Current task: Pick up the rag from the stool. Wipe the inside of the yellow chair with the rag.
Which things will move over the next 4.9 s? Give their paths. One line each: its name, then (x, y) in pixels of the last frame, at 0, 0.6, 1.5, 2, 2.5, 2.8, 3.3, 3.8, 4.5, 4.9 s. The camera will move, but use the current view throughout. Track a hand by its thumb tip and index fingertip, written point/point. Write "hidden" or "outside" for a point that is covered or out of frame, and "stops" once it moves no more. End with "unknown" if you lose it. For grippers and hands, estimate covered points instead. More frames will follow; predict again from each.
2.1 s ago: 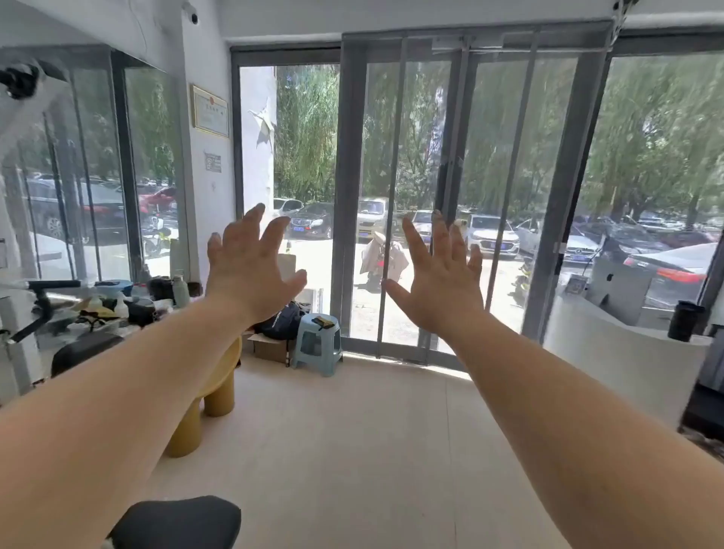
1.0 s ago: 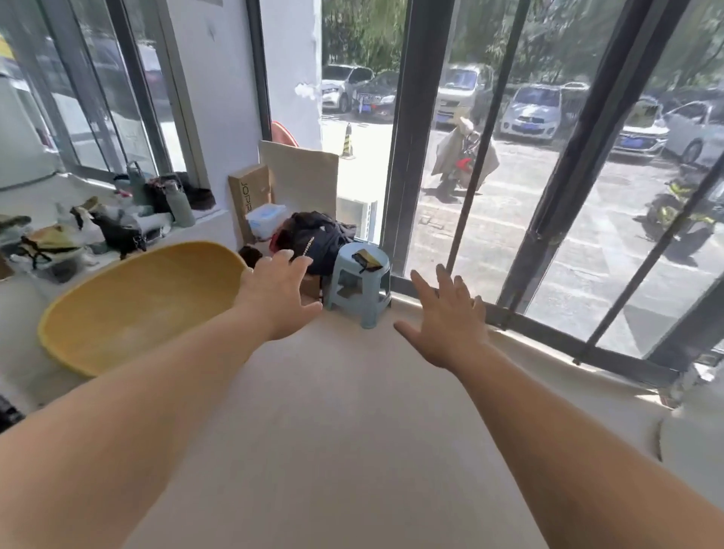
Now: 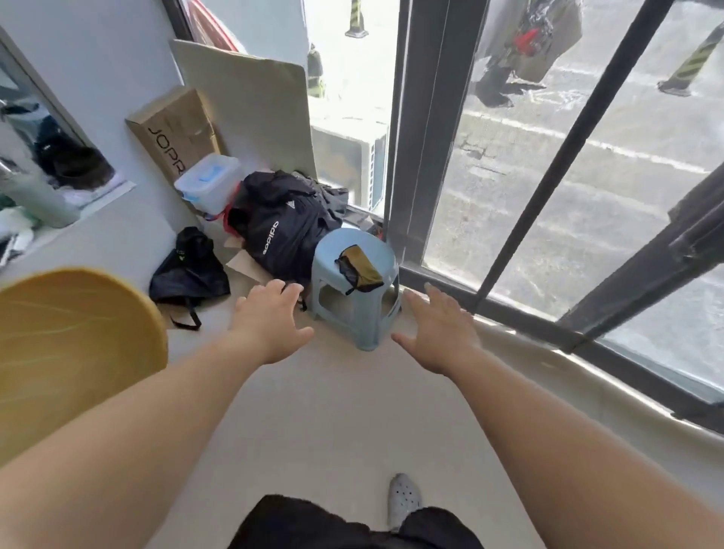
black and yellow rag: (359, 268) (359, 268) (354, 264) (348, 250) (301, 230) (217, 255) (7, 377) outside outside (81, 456)
left hand: (314, 326)/(298, 286) (328, 243)/(319, 231) (352, 280)/(342, 267) (345, 260)/(331, 254) (288, 244)/(285, 254) (198, 271)/(182, 256) outside outside outside (15, 502)/(21, 504)
right hand: (393, 330)/(409, 288) (367, 237)/(375, 223) (359, 278)/(350, 264) (360, 248)/(360, 246) (311, 205)/(296, 200) (207, 251)/(175, 251) outside outside outside (53, 441)/(60, 439)

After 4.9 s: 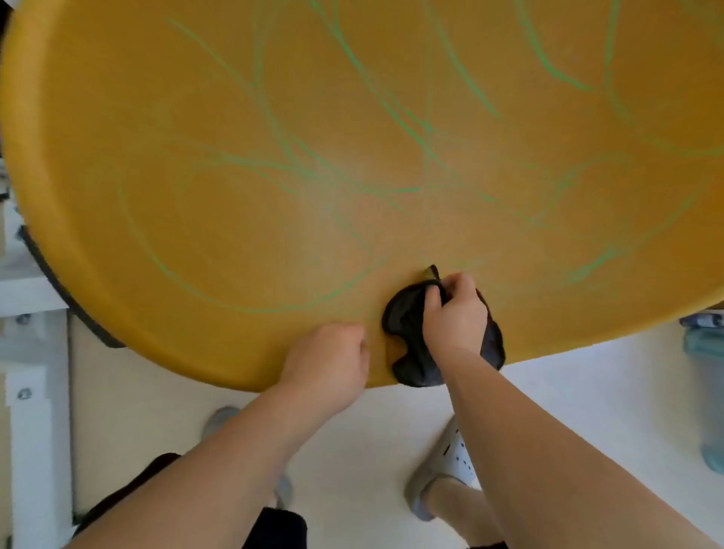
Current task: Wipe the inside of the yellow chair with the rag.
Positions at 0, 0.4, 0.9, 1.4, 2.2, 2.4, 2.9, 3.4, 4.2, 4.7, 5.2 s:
black and yellow rag: (439, 332) (440, 306) (403, 320) (414, 273) (392, 334) (426, 279) (395, 333) (382, 282) (366, 304) (333, 310) (314, 308)
left hand: (364, 347)/(359, 348) (311, 309)/(307, 303) (316, 313)/(301, 302) (312, 317)/(299, 315) (314, 311)/(299, 316) (309, 314)/(295, 321) (306, 311)/(292, 320) (289, 315)/(260, 311) (272, 330)/(249, 307) (239, 336)/(215, 295) (222, 339)/(162, 265)
right hand: (438, 283)/(443, 286) (382, 277)/(398, 241) (347, 321)/(349, 273) (348, 287)/(362, 232) (338, 359)/(327, 307) (378, 288)/(379, 238) (362, 362)/(333, 322) (331, 315)/(309, 273) (313, 324)/(298, 275) (262, 324)/(257, 266) (235, 320)/(239, 258)

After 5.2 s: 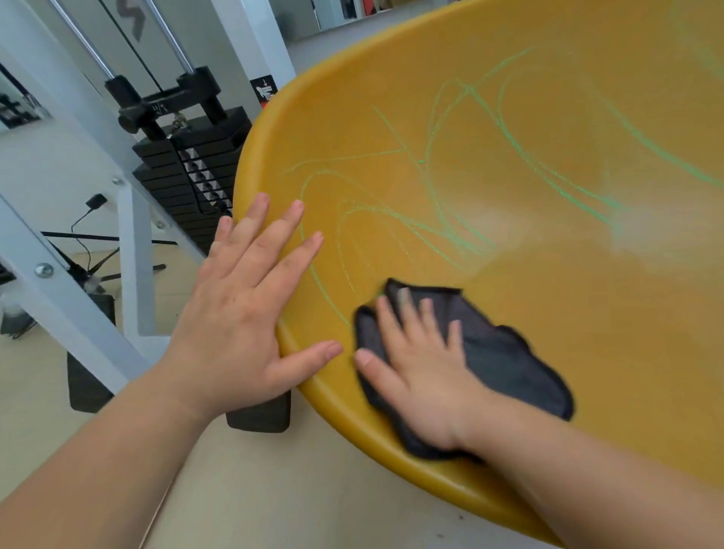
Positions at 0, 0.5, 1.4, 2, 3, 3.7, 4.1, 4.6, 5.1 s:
black and yellow rag: (458, 368) (485, 332) (392, 327) (455, 299) (361, 299) (375, 293) (501, 237) (437, 203) (391, 203)
left hand: (343, 335)/(314, 236) (339, 356)/(281, 215) (238, 290)/(245, 225) (241, 275)/(247, 224) (265, 270)/(254, 217) (286, 226)/(254, 163) (323, 199)/(280, 96) (323, 212)/(272, 97) (327, 238)/(273, 97)
right hand: (360, 349)/(380, 293) (391, 316)/(413, 270) (340, 310)/(334, 258) (386, 275)/(405, 237) (315, 295)/(308, 243) (336, 288)/(329, 241) (447, 208)/(466, 188) (391, 211)/(392, 173) (353, 228)/(343, 178)

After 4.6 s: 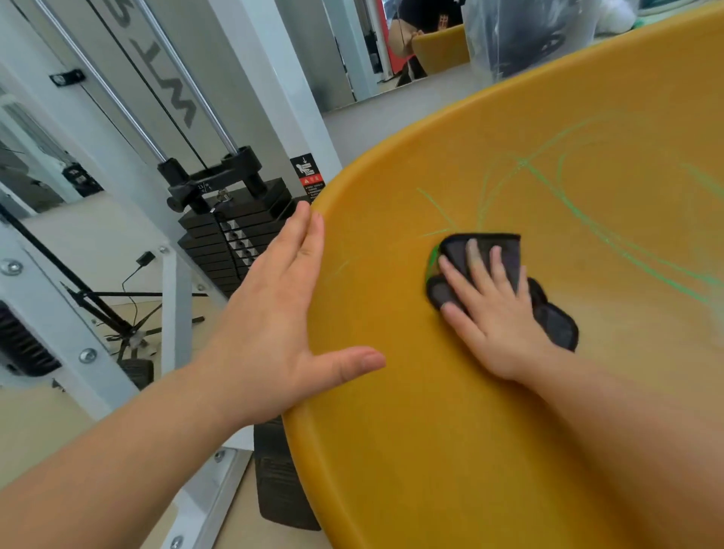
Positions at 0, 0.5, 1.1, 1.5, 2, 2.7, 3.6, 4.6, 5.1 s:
black and yellow rag: (498, 294) (446, 300) (478, 239) (459, 333) (541, 390) outside outside outside outside
left hand: (384, 364)/(318, 209) (388, 390)/(319, 209) (380, 373)/(316, 211) (376, 366)/(316, 217) (378, 338)/(328, 226) (451, 464)/(421, 403) outside/(491, 469) outside/(663, 468) outside/(715, 468)
right hand: (444, 304)/(441, 257) (404, 330)/(390, 271) (425, 245)/(426, 203) (423, 370)/(397, 314) (497, 428)/(462, 365) (699, 445)/(685, 385) outside outside outside

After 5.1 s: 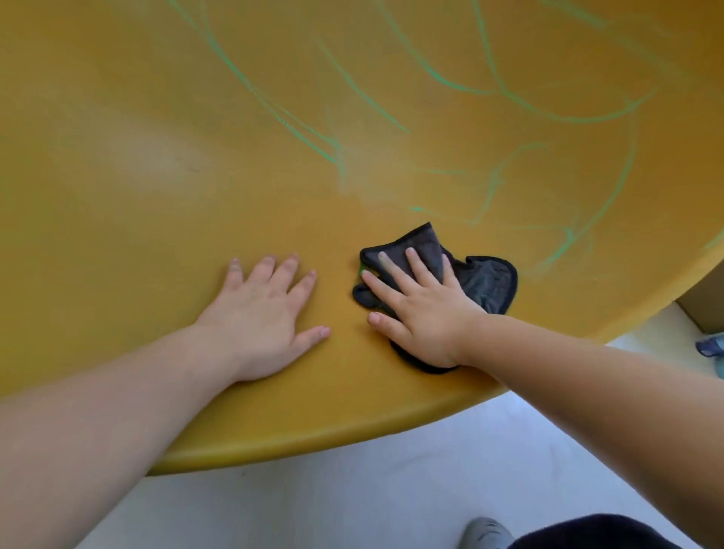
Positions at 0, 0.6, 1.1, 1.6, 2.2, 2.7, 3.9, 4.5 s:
black and yellow rag: (436, 294) (606, 249) (578, 302) (483, 340) (582, 363) (693, 236) (522, 221) (515, 241)
left hand: (335, 323)/(316, 267) (396, 347)/(367, 247) (399, 364)/(366, 256) (396, 357)/(367, 259) (458, 390)/(440, 286) (475, 400)/(460, 278) (444, 352)/(437, 285) (441, 312)/(434, 279)
right hand: (369, 312)/(365, 269) (507, 270)/(521, 225) (520, 328)/(499, 283) (420, 368)/(417, 310) (504, 395)/(494, 336) (579, 271)/(596, 219) (452, 247)/(476, 203) (446, 262)/(467, 219)

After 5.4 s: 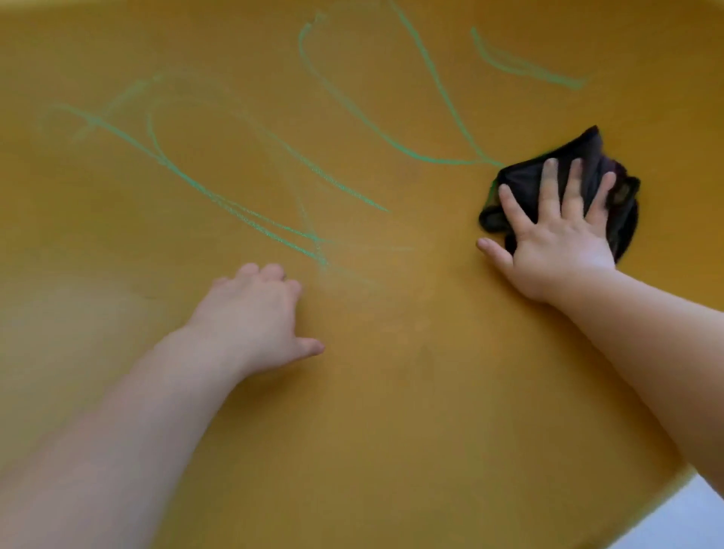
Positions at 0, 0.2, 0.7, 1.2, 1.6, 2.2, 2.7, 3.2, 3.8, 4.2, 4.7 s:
black and yellow rag: (560, 201) (441, 250) (458, 232) (443, 223) (294, 402) (209, 432) (308, 317) (331, 370) (308, 323) (282, 279) (302, 193)
left hand: (331, 344)/(297, 296) (249, 397)/(216, 278) (211, 442)/(203, 300) (208, 445)/(206, 302) (205, 444)/(203, 304) (62, 464)/(88, 308) (36, 480)/(76, 325) (133, 483)/(126, 378) (53, 474)/(58, 364) outside/(9, 175) outside
right hand: (481, 233)/(510, 183) (367, 277)/(399, 231) (383, 252)/(423, 210) (390, 254)/(402, 216) (238, 519)/(221, 416) outside/(127, 448) (236, 375)/(259, 309) (279, 464)/(280, 374) (224, 368)/(252, 308) (227, 299)/(236, 251) (237, 177)/(262, 140)

